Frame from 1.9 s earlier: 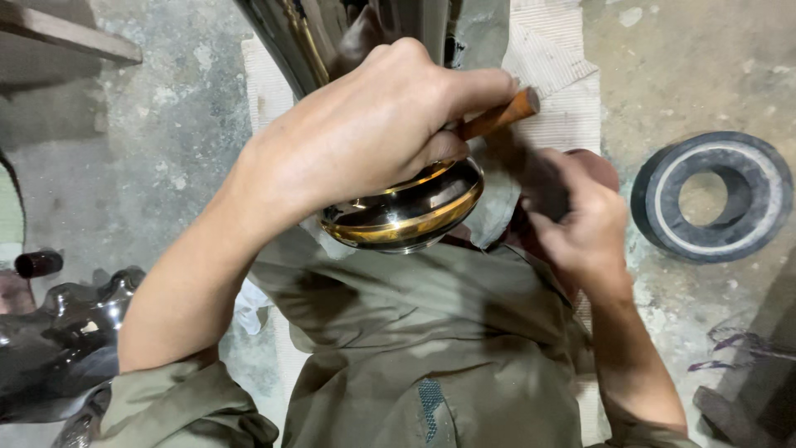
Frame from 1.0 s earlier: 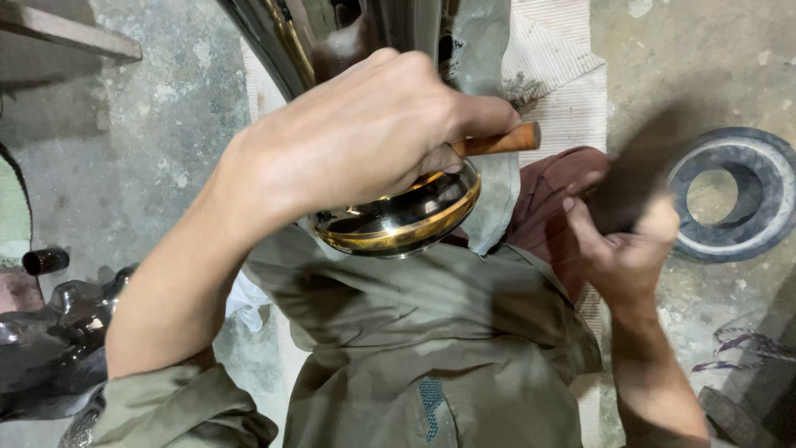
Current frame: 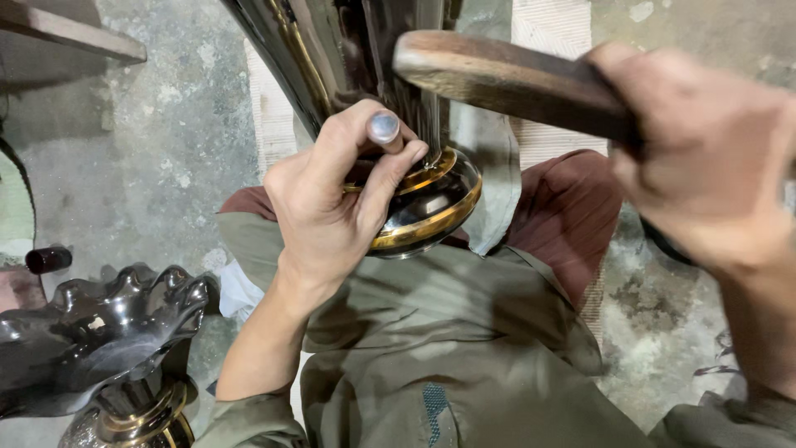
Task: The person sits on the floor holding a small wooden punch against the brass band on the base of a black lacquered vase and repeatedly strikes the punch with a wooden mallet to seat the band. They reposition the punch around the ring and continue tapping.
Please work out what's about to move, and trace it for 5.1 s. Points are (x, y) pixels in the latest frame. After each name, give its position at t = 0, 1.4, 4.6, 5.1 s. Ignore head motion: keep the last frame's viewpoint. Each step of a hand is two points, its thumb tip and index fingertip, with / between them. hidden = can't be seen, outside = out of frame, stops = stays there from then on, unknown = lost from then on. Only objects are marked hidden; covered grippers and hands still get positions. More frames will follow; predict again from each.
orange-handled punch: (386, 132) (496, 105) (353, 111) (318, 138)
flat dark wooden mallet: (529, 85) (760, 85) (538, 315) (538, 315)
left hand: (412, 144)/(386, 129) (475, 146)/(491, 96) (381, 107)/(359, 96) (343, 124)/(321, 121)
right hand: (610, 108)/(593, 60) (675, 183)/(676, 118) unknown

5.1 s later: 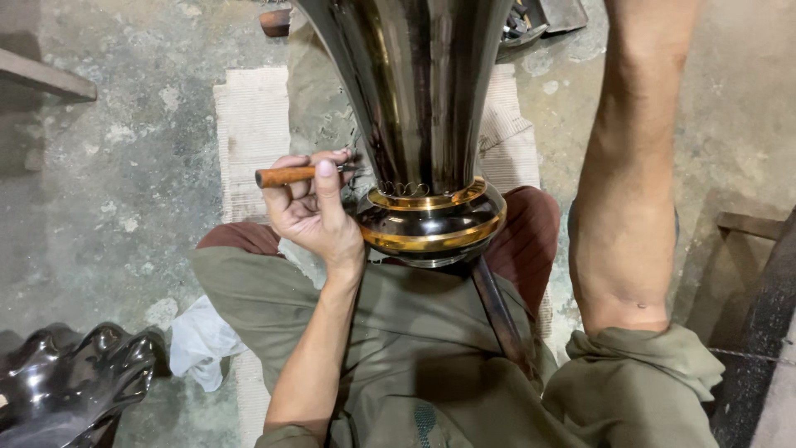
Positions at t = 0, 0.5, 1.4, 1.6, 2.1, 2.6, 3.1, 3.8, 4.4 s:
orange-handled punch: (298, 174) (307, 170) (390, 143) (467, 146) (500, 157) (518, 187) (513, 176) (423, 152) hidden
flat dark wooden mallet: (500, 317) (500, 317) (495, 310) (504, 299) (541, 219) (589, 222) (699, 253) (620, 113) (529, 129)
left hand: (323, 163)/(302, 159) (335, 159)/(311, 157) (408, 162)/(409, 140) (460, 166)/(476, 121) (479, 175)/(517, 140) (488, 195)/(536, 176) (495, 193)/(525, 160) (448, 163)/(441, 128) (430, 170)/(425, 160)

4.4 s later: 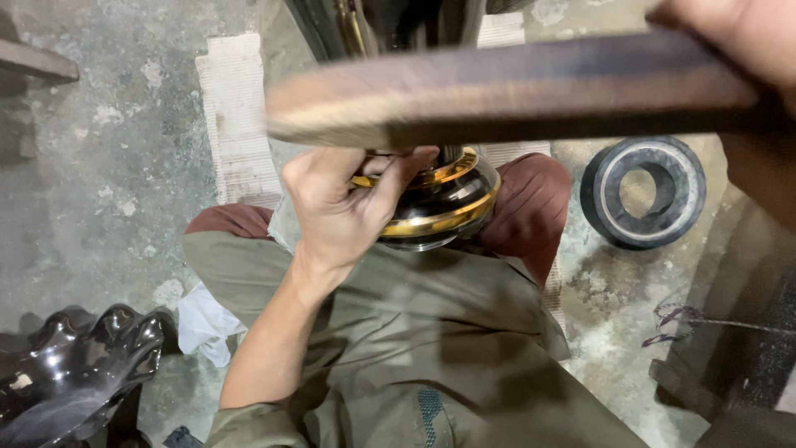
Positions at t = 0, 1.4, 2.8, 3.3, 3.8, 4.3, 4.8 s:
orange-handled punch: hidden (481, 156) (499, 155) (497, 137) (466, 123) (389, 128) (410, 129)
flat dark wooden mallet: (522, 93) (691, 121) (560, 170) (620, 149) (657, 116) (537, 62) (407, 82)
left hand: (409, 145)/(399, 136) (433, 158)/(492, 139) (469, 159)/(534, 132) (455, 145)/(508, 116) (419, 141)/(460, 110) (419, 137)/(398, 126) (412, 151)/(398, 142)
right hand: (656, 106)/(640, 32) (599, 180)/(629, 160) (562, 186)/(581, 178) (604, 177)/(621, 156) (631, 163)/(648, 114) (627, 122)/(621, 57) (651, 128)/(616, 40)

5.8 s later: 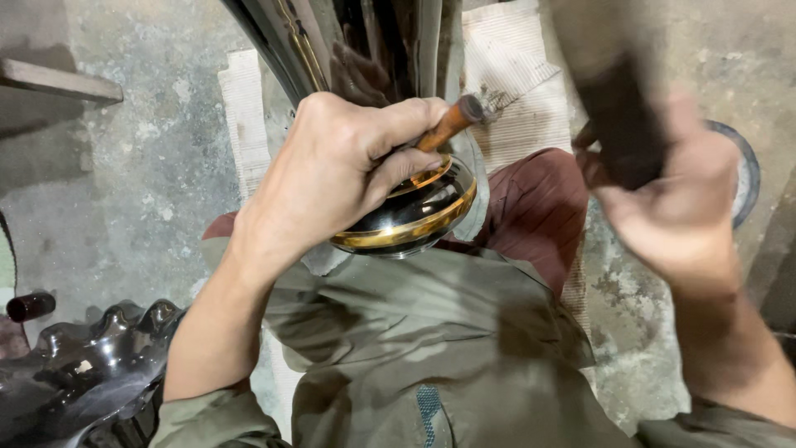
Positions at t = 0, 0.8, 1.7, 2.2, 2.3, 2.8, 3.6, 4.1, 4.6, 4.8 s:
orange-handled punch: (445, 127) (465, 156) (490, 161) (483, 146) (481, 141) (460, 142) (379, 165) (377, 169) (415, 135) (431, 128)
flat dark wooden mallet: (609, 87) (547, 164) (556, 181) (604, 168) (606, 169) (561, 131) (509, 82) (416, 94) (602, 80) (631, 84)
left hand: (437, 161)/(443, 123) (451, 183)/(447, 157) (465, 159)/(512, 138) (455, 154)/(485, 128) (450, 154)/(478, 127) (449, 161)/(451, 131) (407, 163)/(387, 158) (402, 169)/(393, 154) (427, 155)/(414, 132) (437, 154)/(434, 117)
right hand: (606, 169)/(608, 108) (558, 227)/(577, 191) (545, 209)/(573, 190) (581, 194)/(587, 182) (585, 189)/(596, 172) (606, 179)/(620, 152) (612, 121)/(598, 89) (658, 140)/(614, 69) (630, 151)/(619, 84) (621, 155)/(617, 97)

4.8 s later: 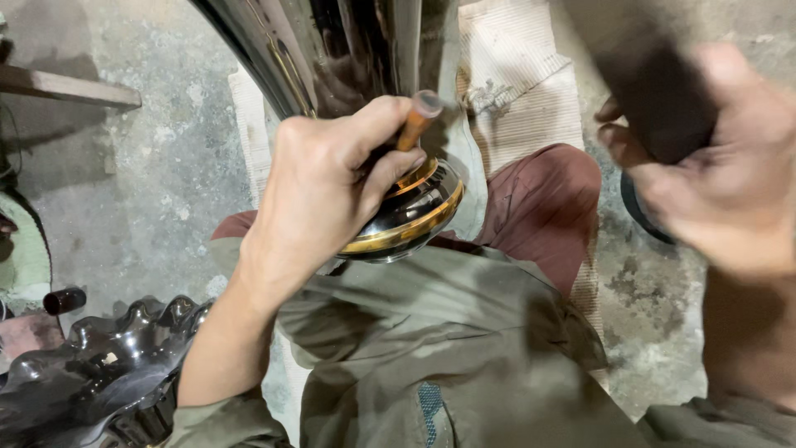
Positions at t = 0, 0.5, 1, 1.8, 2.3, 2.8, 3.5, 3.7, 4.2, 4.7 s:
orange-handled punch: (414, 124) (460, 130) (476, 146) (458, 124) (440, 128) (435, 163) (435, 161) (435, 160) stops
flat dark wooden mallet: (637, 68) (689, 101) (575, 220) (522, 284) stops
left hand: (422, 152)/(416, 114) (434, 157)/(443, 129) (432, 172)/(475, 129) (442, 108)/(454, 99) (427, 113)/(428, 74) (449, 147)/(430, 118) (435, 130)/(430, 125) (429, 131)/(427, 128) (440, 139)/(429, 122) (437, 143)/(429, 109)
right hand: (623, 146)/(615, 84) (597, 197)/(612, 164) (558, 245)/(585, 215) (541, 154)/(561, 142) outside outside outside outside outside outside

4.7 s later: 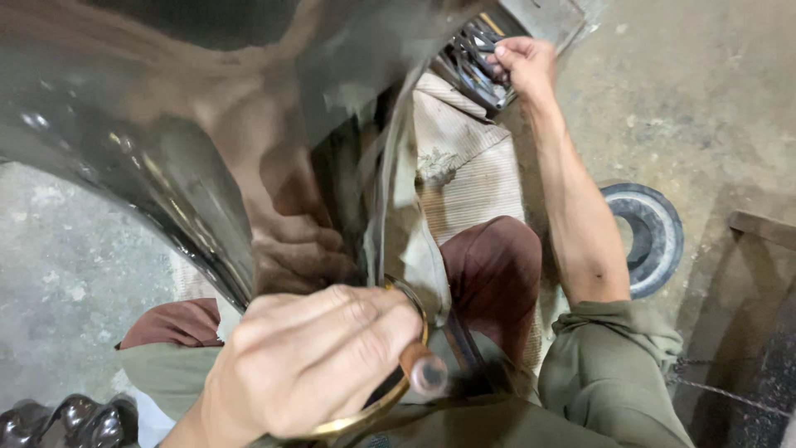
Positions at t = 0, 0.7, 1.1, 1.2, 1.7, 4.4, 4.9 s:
orange-handled punch: (419, 366) (418, 324) (410, 291) (389, 287) (298, 312) (225, 276) (196, 276)
thin metal dividers: (488, 49) (536, 70) (588, 264) (571, 304) (552, 318) (554, 388) (554, 388)
left hand: (412, 337)/(405, 310) (405, 323)/(410, 300) (412, 310)/(421, 289) (399, 311)/(404, 303) (326, 332)/(311, 302) (256, 266)/(214, 252) (240, 270)/(187, 254)
right hand: (488, 32)/(484, 30) (529, 91)/(521, 100) (592, 284)/(587, 270) (579, 310)/(576, 299) (557, 313)/(574, 300) unknown

